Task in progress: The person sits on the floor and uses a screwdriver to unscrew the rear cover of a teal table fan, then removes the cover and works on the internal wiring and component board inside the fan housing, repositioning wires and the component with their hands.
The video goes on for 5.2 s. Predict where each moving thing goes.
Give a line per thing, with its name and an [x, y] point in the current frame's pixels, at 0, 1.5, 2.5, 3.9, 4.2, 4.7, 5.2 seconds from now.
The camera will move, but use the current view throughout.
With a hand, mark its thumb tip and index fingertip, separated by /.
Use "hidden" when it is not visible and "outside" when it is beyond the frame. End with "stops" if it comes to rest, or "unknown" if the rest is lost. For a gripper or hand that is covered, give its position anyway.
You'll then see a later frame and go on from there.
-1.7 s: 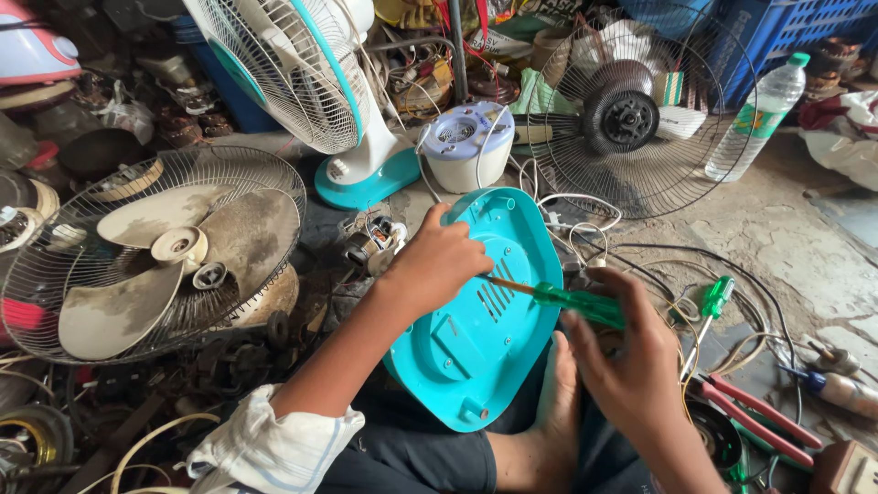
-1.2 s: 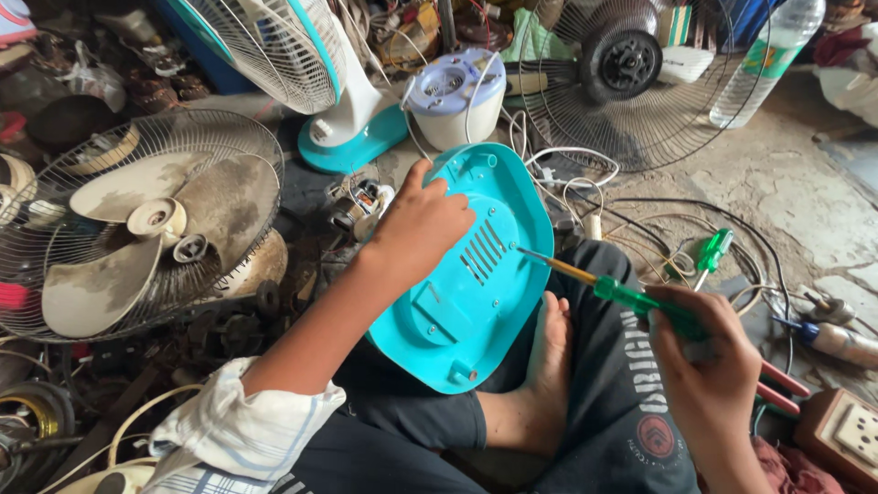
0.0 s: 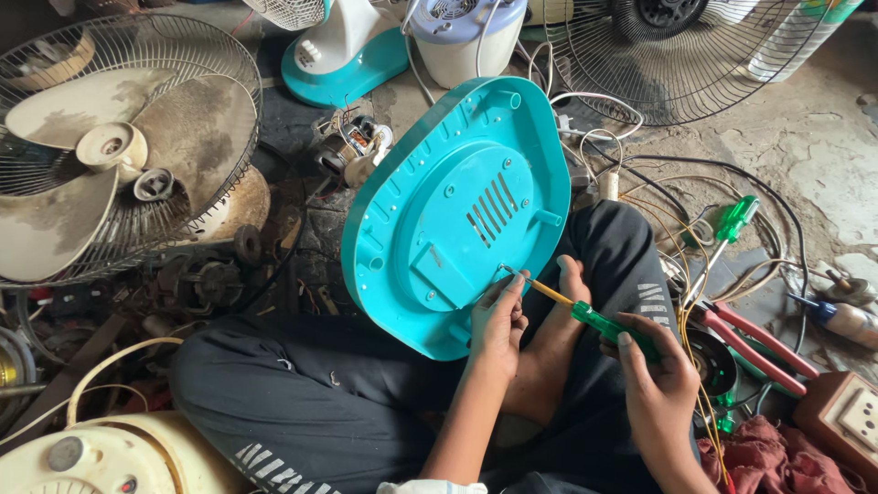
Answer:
green-handled screwdriver with yellow shaft sleeve: [582, 313] [575, 301] [575, 297] [574, 301] [574, 298] [585, 282] [586, 292]
left hand: [522, 277]/[526, 274] [528, 306]/[520, 282] [526, 298]/[524, 277] [537, 265]/[549, 280] [535, 273]/[550, 279] [536, 258]/[559, 258] [544, 257]/[558, 274]
right hand: [624, 336]/[622, 317] [588, 309]/[581, 291] [591, 290]/[581, 279] [584, 317]/[587, 279] [588, 332]/[569, 299] [608, 308]/[601, 272] [609, 308]/[606, 276]

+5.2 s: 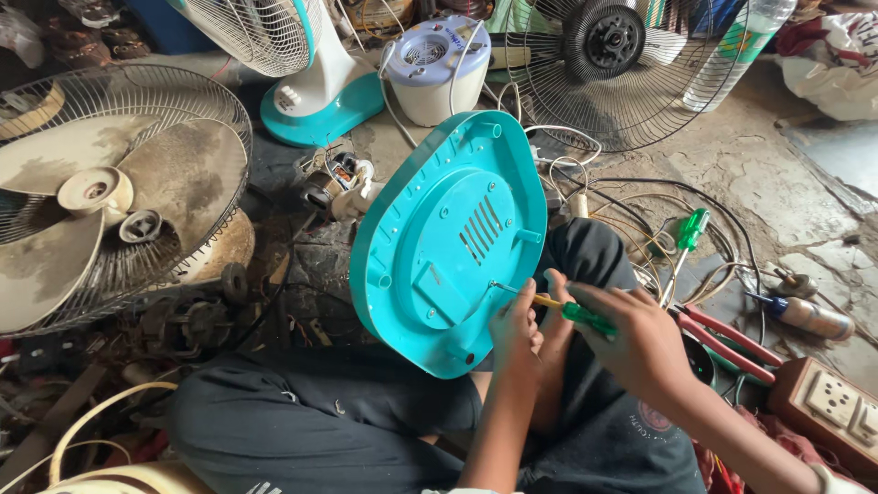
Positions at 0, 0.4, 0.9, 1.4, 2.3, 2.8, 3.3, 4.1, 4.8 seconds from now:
teal table fan base: [450, 244] [449, 244] [448, 244] [444, 244] [443, 245] [452, 238] [456, 234] [456, 239] [465, 233]
green-handled screwdriver with yellow shaft sleeve: [568, 310] [572, 303] [568, 317] [633, 316] [616, 316] [522, 358] [525, 356] [520, 357] [526, 352]
left hand: [525, 282]/[540, 297] [517, 278]/[536, 277] [504, 277]/[523, 273] [485, 274]/[498, 271] [469, 311]/[490, 311] [454, 346]/[473, 333] [466, 330]/[476, 324] [423, 337]/[416, 320] [427, 313]/[418, 293]
right hand: [592, 324]/[584, 293] [609, 332]/[595, 309] [603, 322]/[599, 310] [674, 343]/[665, 311] [639, 352]/[643, 316] [565, 386]/[552, 353] [563, 383]/[551, 350] [568, 364]/[568, 383] [562, 358]/[555, 364]

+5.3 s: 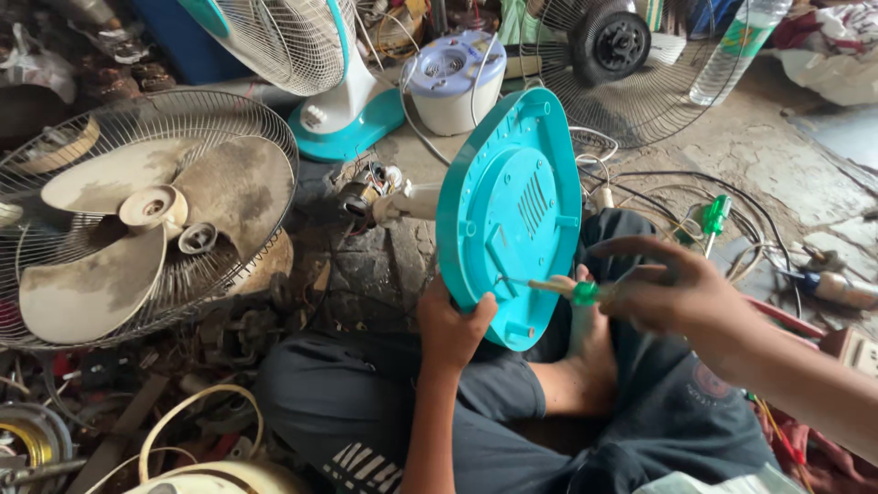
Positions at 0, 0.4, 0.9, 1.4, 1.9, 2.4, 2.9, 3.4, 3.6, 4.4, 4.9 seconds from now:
green-handled screwdriver with yellow shaft sleeve: [583, 292] [583, 268] [590, 277] [590, 292] [587, 313] [595, 303] [590, 311] [606, 319] [587, 337] [580, 343] [583, 332]
left hand: [489, 295]/[476, 273] [489, 295]/[481, 285] [487, 299]/[481, 291] [492, 301]/[482, 287] [492, 301]/[483, 286] [494, 298]/[478, 279] [506, 299]/[481, 286] [495, 339]/[485, 349] [535, 316]/[548, 319] [535, 309]/[539, 312] [527, 308]/[531, 324]
right hand: [618, 306]/[611, 285] [612, 290]/[596, 260] [606, 310]/[592, 273] [617, 296]/[600, 280] [610, 308]/[593, 301] [619, 304]/[603, 301] [610, 308]/[602, 316] [629, 352]/[616, 308] [615, 367]/[603, 333] [604, 373]/[595, 340] [607, 339]/[597, 327]

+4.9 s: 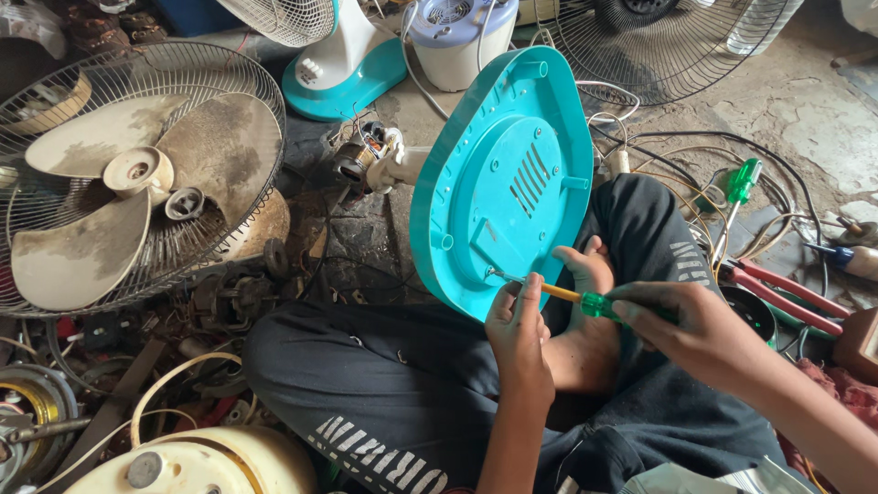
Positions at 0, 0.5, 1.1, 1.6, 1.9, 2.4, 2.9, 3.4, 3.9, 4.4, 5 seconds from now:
teal table fan base: [502, 187] [502, 187] [502, 187] [502, 187] [502, 187] [497, 193] [489, 205] [480, 214] [479, 214] [478, 219] [514, 176]
green-handled screwdriver with yellow shaft sleeve: [591, 303] [586, 307] [596, 288] [600, 295] [596, 289] [682, 261] [669, 242] [636, 223] [634, 231] [631, 228] [626, 233]
left hand: [532, 276]/[536, 293] [538, 286]/[552, 292] [549, 276]/[572, 276] [549, 278]/[568, 280] [499, 281]/[514, 271] [487, 281]/[490, 287] [506, 318]/[525, 317] [563, 207]/[573, 211] [576, 202]/[582, 205] [570, 203]/[577, 209] [501, 107]/[474, 124]
right hand: [618, 312]/[607, 298] [635, 319]/[629, 288] [648, 309]/[654, 276] [644, 308]/[648, 282] [646, 322]/[630, 287] [729, 300]/[728, 265] [704, 268]/[707, 243] [668, 247]/[670, 224] [672, 253]/[671, 232] [665, 247]/[664, 228] [668, 234]/[658, 246]

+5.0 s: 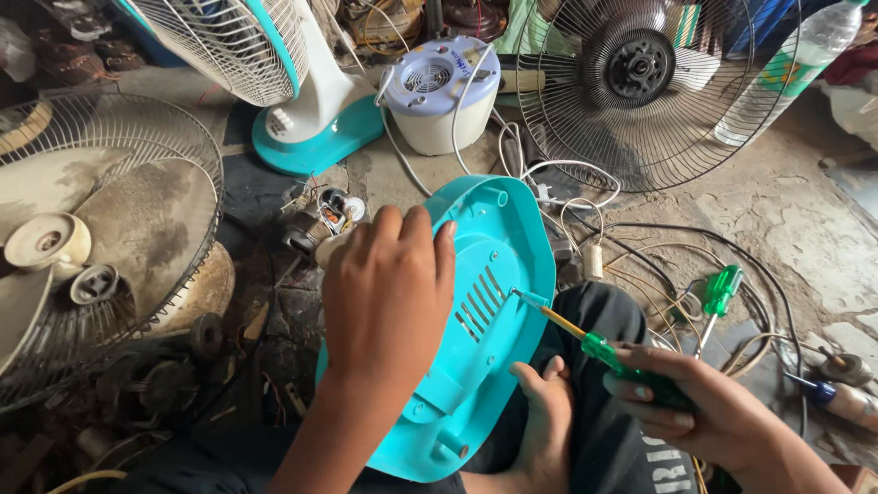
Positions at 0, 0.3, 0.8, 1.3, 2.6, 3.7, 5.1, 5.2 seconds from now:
teal table fan base: [446, 329] [448, 328] [446, 331] [444, 332] [455, 326] [455, 301] [446, 302] [444, 302]
green-handled screwdriver with yellow shaft sleeve: [594, 344] [598, 338] [602, 335] [607, 333] [614, 324] [613, 295] stops
left hand: [447, 228]/[418, 242] [440, 229]/[428, 242] [440, 243]/[429, 245] [438, 244]/[428, 249] [448, 241]/[435, 235] [555, 281]/[569, 302] [569, 273]/[579, 280] [570, 273]/[583, 273]
right hand: [638, 354]/[628, 366] [635, 347]/[629, 332] [641, 344]/[629, 335] [636, 339]/[617, 340] [644, 309]/[631, 313] [637, 289]/[621, 305] [643, 287]/[624, 307] [635, 292]/[622, 295]

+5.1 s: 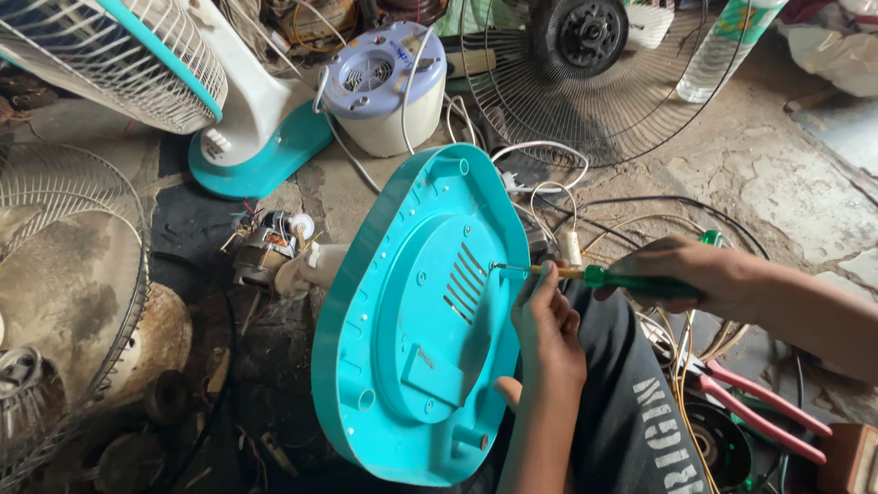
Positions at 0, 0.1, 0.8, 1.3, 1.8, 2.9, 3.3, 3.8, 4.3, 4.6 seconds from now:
right hand: [626, 267]/[609, 290] [618, 274]/[605, 277] [624, 264]/[618, 273] [639, 277]/[655, 233] [649, 293]/[650, 277] [661, 309]/[674, 287] [656, 307]/[667, 289] [656, 304]/[667, 283] [661, 284]/[661, 277] [659, 277]/[673, 235]

